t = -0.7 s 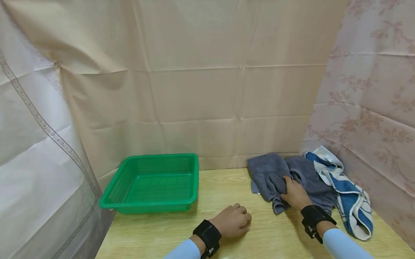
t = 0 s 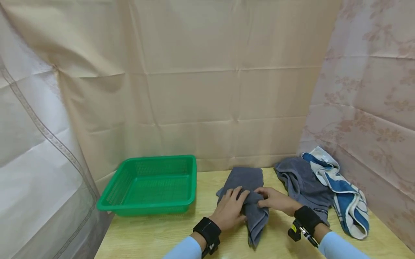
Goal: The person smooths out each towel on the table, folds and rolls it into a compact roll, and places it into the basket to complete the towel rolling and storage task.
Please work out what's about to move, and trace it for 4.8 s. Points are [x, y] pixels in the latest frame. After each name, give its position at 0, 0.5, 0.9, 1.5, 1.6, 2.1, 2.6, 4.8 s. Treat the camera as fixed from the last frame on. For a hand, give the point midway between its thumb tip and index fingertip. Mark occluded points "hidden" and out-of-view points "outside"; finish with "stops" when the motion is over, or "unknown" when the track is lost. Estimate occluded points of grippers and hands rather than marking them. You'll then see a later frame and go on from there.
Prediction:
gray towel: [248, 198] [245, 205] [242, 208] [239, 211] [238, 212] [235, 214] [249, 214] [257, 227]
left hand: [248, 203] [237, 204] [236, 206] [230, 214] [229, 214] [228, 215] [224, 201] [216, 203]
right hand: [255, 201] [257, 193] [247, 193] [261, 200] [261, 196] [248, 191] [269, 175] unknown

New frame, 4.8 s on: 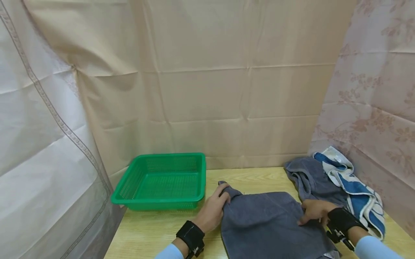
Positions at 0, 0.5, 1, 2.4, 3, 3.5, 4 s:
gray towel: [267, 224] [268, 226] [257, 222] [263, 219] [260, 220] [256, 217] [254, 217]
left hand: [225, 201] [232, 210] [228, 209] [246, 245] [245, 245] [240, 243] [239, 242]

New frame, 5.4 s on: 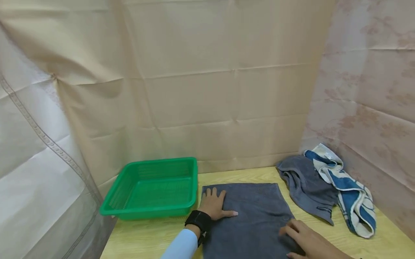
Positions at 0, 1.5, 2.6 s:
left hand: [231, 201] [221, 192] [219, 191]
right hand: [281, 243] [268, 185] [277, 190]

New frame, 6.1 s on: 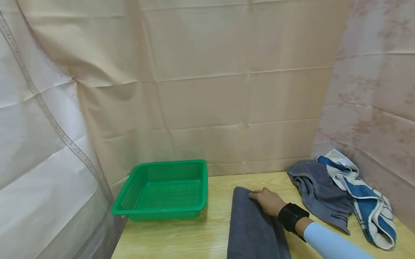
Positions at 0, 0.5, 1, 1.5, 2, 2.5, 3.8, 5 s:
gray towel: [255, 227] [252, 226] [254, 226] [250, 230] [248, 228] [248, 230] [248, 235] [247, 234]
right hand: [255, 199] [249, 199] [247, 195] [252, 204] [253, 206] [255, 207] [256, 212] [255, 216]

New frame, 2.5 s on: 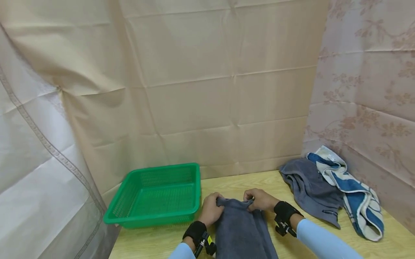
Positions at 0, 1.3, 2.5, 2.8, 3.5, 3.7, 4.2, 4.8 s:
left hand: [224, 202] [224, 214] [224, 216] [224, 220] [218, 217] [218, 219] [219, 221] [222, 218]
right hand: [248, 207] [249, 213] [248, 217] [249, 217] [254, 215] [254, 216] stops

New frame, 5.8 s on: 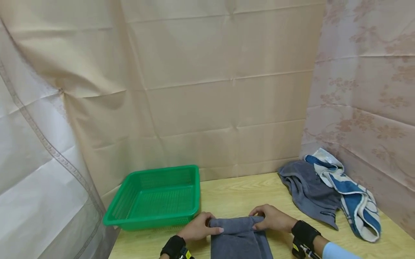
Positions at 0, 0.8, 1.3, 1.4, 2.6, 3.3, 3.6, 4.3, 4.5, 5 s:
right hand: [252, 223] [249, 215] [250, 214] [250, 215] [251, 213] [252, 218] [250, 223] [251, 231] [253, 230] [253, 228]

